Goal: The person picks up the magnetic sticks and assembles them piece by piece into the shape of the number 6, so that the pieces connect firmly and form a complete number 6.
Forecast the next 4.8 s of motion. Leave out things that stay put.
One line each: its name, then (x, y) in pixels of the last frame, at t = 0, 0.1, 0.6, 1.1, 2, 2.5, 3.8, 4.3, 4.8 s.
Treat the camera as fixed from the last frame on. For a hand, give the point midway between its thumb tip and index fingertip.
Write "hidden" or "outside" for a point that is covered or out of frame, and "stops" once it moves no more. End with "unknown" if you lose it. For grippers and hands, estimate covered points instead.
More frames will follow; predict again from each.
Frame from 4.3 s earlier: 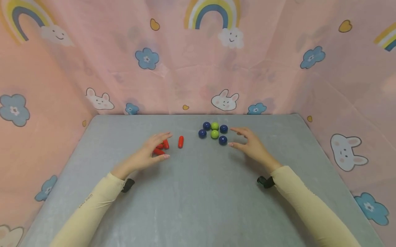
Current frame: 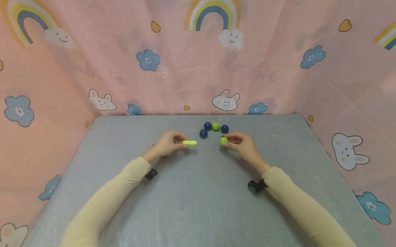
lime green magnetic stick: (189, 143) (192, 144) (197, 149) (201, 153) (204, 154) (204, 155) (207, 156) stops
lime green magnetic ball: (223, 141) (223, 143) (218, 150) (216, 152) (216, 153) (215, 155) (218, 156) stops
left hand: (193, 144) (195, 145) (201, 150) (205, 154) (207, 155) (208, 155) (210, 153) (216, 124) (222, 119)
right hand: (229, 140) (229, 142) (223, 148) (221, 150) (221, 151) (220, 153) stops

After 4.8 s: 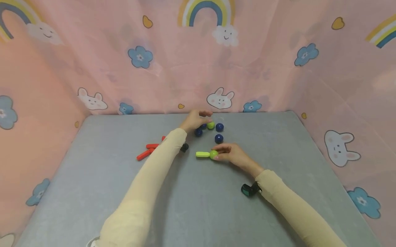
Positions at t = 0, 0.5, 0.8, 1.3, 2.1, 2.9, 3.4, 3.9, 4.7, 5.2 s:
lime green magnetic ball: (211, 126) (211, 125) (211, 125) (210, 118) (196, 138) (187, 155) stops
left hand: (217, 118) (217, 122) (218, 124) (217, 119) (203, 139) (195, 155) stops

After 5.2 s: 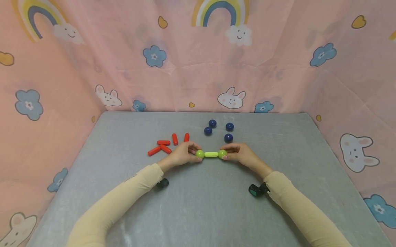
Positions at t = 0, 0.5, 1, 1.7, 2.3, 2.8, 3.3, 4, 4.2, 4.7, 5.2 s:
red magnetic stick: (175, 139) (175, 139) (175, 139) (175, 139) (175, 139) (176, 139) (176, 139) (179, 139) (179, 137) (184, 143) (191, 157)
left hand: (207, 155) (207, 155) (204, 151) (186, 132) (182, 135) (182, 137) (183, 137) (185, 138) (186, 136) (191, 141) (198, 155)

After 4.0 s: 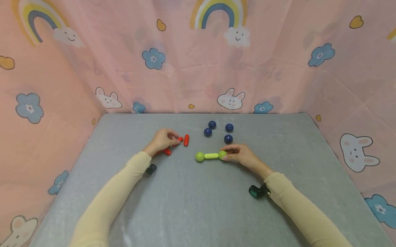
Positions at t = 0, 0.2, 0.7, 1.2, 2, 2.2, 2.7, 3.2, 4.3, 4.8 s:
red magnetic stick: (179, 141) (178, 139) (183, 145) (191, 158) (198, 168) stops
left hand: (185, 139) (186, 137) (191, 142) (198, 156) (204, 166) stops

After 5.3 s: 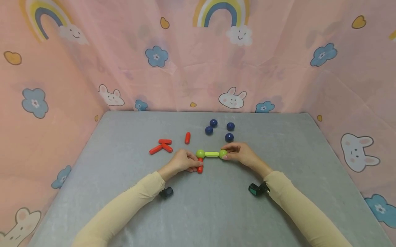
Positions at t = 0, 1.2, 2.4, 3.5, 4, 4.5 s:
dark blue magnetic ball: (229, 137) (229, 137) (228, 137) (231, 137) (231, 145) (217, 160)
right hand: (228, 153) (228, 151) (234, 135) (237, 136) (237, 144) (223, 159)

